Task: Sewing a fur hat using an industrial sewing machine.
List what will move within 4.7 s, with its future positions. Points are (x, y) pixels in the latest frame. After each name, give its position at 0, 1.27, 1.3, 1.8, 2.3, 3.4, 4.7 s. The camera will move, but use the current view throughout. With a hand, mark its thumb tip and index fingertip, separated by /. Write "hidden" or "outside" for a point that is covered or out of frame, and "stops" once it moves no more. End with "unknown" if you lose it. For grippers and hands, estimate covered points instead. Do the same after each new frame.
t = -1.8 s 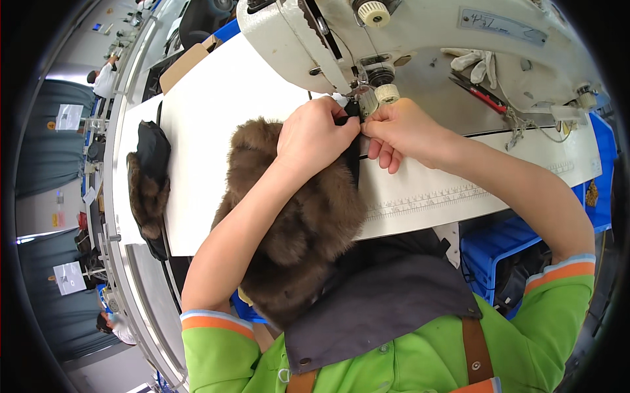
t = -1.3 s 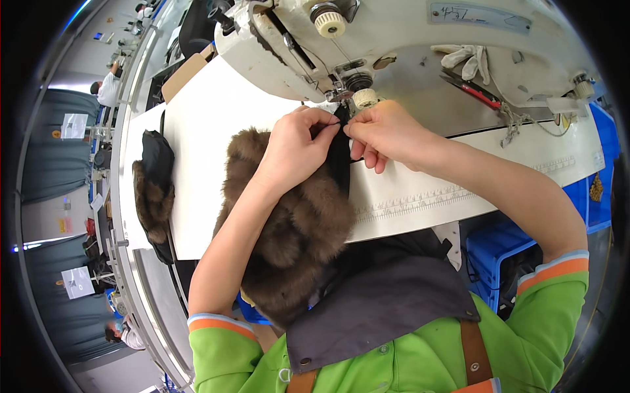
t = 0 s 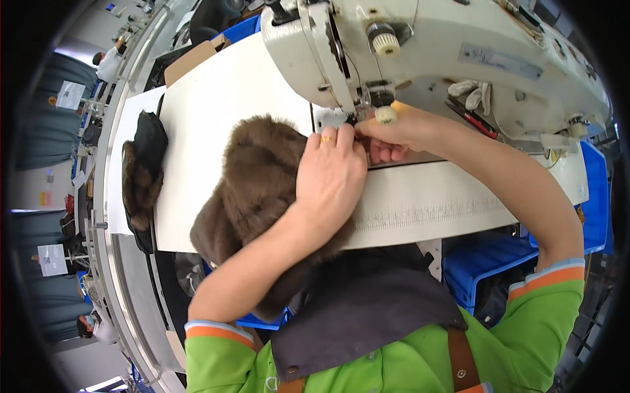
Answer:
brown fur hat with black fabric: (271, 208) (268, 201) (269, 200) (270, 193) (268, 190) (266, 187) (260, 189)
left hand: (353, 160)/(350, 158) (350, 155)/(353, 143) (350, 153)/(352, 140) (344, 147)/(344, 145) (335, 139)/(336, 123) (336, 135)/(336, 128) (336, 131)/(326, 124)
right hand: (355, 130)/(365, 148) (370, 139)/(378, 157) (370, 139)/(378, 157) (351, 134)/(373, 155) (354, 127)/(372, 148) (375, 160)/(367, 146) (379, 164)/(375, 152)

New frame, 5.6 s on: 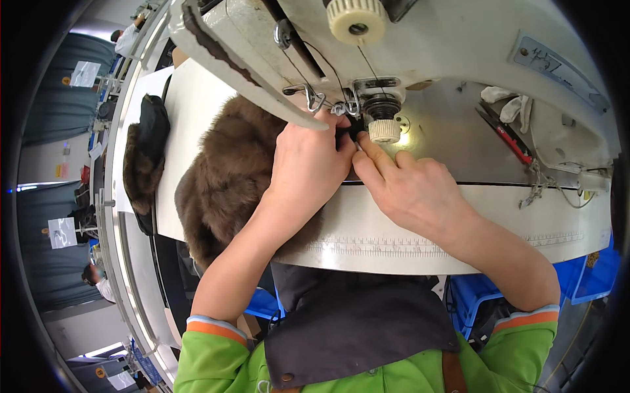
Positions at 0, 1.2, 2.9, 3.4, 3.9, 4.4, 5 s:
brown fur hat with black fabric: (251, 187) (254, 190) (276, 232) (282, 233) (282, 231) (284, 226) (291, 223)
left hand: (343, 140)/(337, 128) (340, 135)/(329, 126) (335, 143)/(320, 134) (345, 138)/(328, 119) (337, 132)/(328, 121) (348, 132)/(338, 120) (349, 127)/(343, 112)

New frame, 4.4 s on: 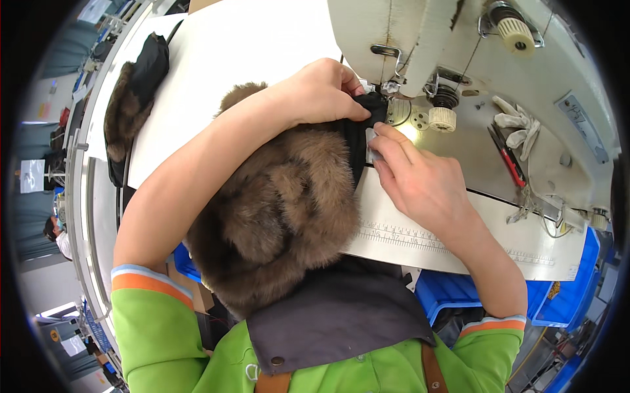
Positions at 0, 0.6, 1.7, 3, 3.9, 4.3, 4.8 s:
brown fur hat with black fabric: (276, 196) (283, 195) (281, 205) (282, 199) (285, 197) (284, 199) (289, 205)
left hand: (365, 115)/(354, 101) (367, 111)/(362, 95) (361, 117)/(360, 106) (362, 115)/(373, 112) (357, 109)/(370, 107) (354, 111)/(366, 110) (365, 114)/(371, 96)
right hand: (385, 164)/(384, 146) (385, 165)/(388, 148) (385, 168)/(389, 158) (385, 171)/(389, 161) (386, 166)/(392, 155) (382, 164)/(390, 156) (382, 148)/(404, 155)

